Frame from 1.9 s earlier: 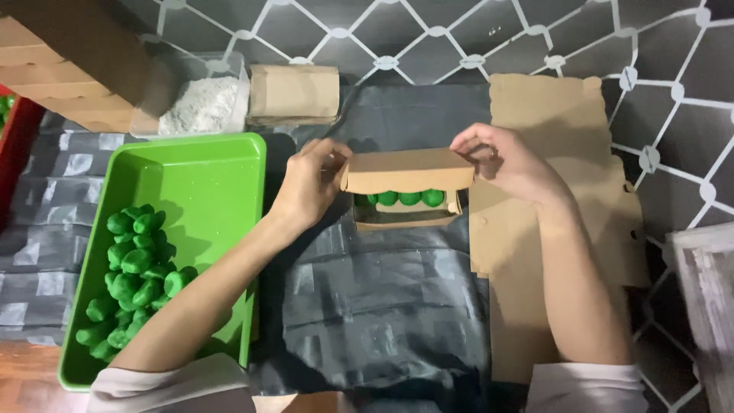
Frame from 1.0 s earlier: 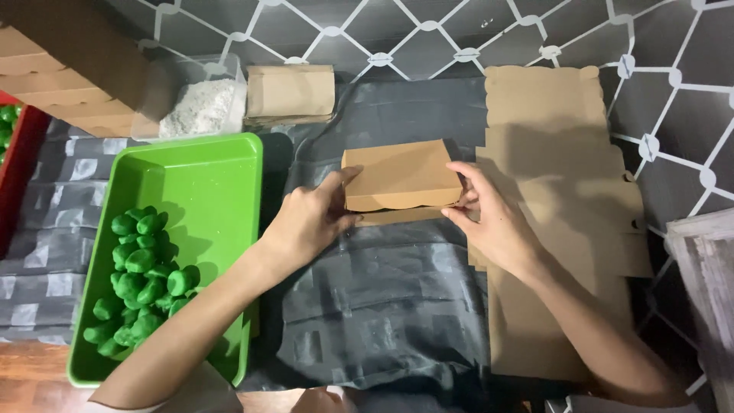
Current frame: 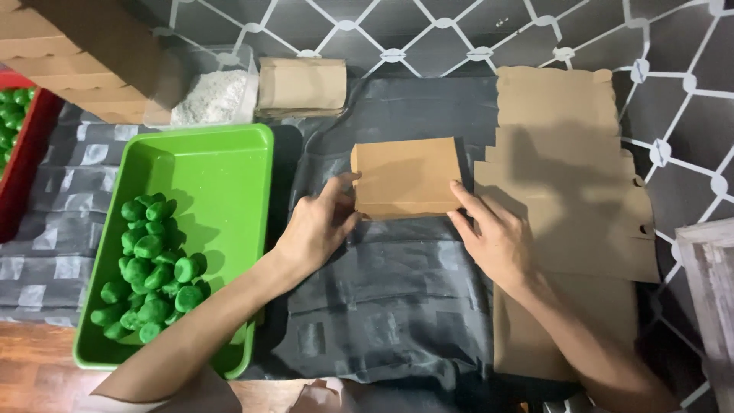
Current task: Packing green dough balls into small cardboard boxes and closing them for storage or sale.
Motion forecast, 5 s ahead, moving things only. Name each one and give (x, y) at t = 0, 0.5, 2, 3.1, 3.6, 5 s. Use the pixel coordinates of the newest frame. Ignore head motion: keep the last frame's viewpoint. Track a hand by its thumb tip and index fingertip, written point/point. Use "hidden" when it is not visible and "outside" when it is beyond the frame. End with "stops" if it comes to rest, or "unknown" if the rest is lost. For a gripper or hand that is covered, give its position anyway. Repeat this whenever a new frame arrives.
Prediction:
small folded cardboard box: (406, 179) (406, 179) (408, 179) (404, 177) (410, 158) hidden
left hand: (356, 218)/(360, 177) (358, 212)/(361, 189) (368, 223)/(362, 198) (392, 166)/(340, 147) (369, 127)/(327, 119) outside
right hand: (452, 212)/(453, 187) (448, 209)/(447, 179) (463, 210)/(463, 190) (441, 171)/(458, 144) (452, 147)/(467, 124) (506, 204)/(490, 192)

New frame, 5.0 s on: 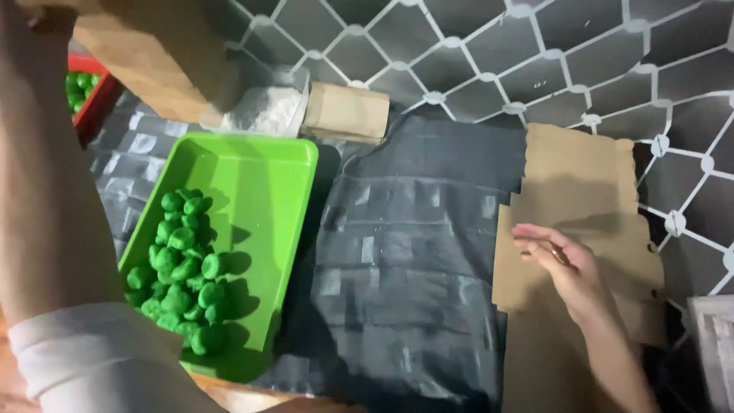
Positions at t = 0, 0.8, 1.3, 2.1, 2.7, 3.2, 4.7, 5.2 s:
flat cardboard box blank: (580, 229) (580, 229) (580, 229) (580, 229) (579, 230) (599, 233) (623, 117) (456, 229)
left hand: (65, 11)/outside outside outside (506, 312)/(526, 256) (513, 294)/(511, 278) (527, 253)/(536, 225) (516, 336)/(546, 319) (356, 148)/(361, 142)
right hand: (533, 246)/(517, 233) (528, 255)/(513, 243) (540, 255)/(525, 239) (526, 316)/(531, 263) (537, 307)/(536, 287) (608, 273)/(591, 254) outside (434, 321)/(440, 321)

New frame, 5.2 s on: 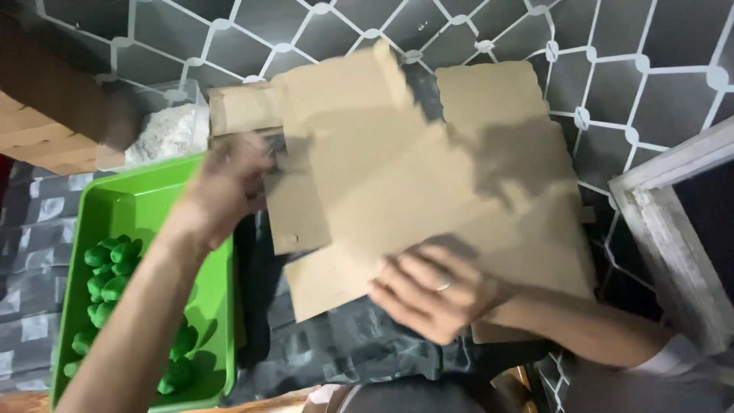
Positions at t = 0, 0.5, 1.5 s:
flat cardboard box blank: (365, 187) (359, 205) (350, 210)
left hand: (245, 140)/(261, 133) (276, 211)/(288, 196) (263, 224)/(265, 224)
right hand: (373, 281)/(374, 279) (368, 307)/(364, 304) (469, 214)/(464, 220)

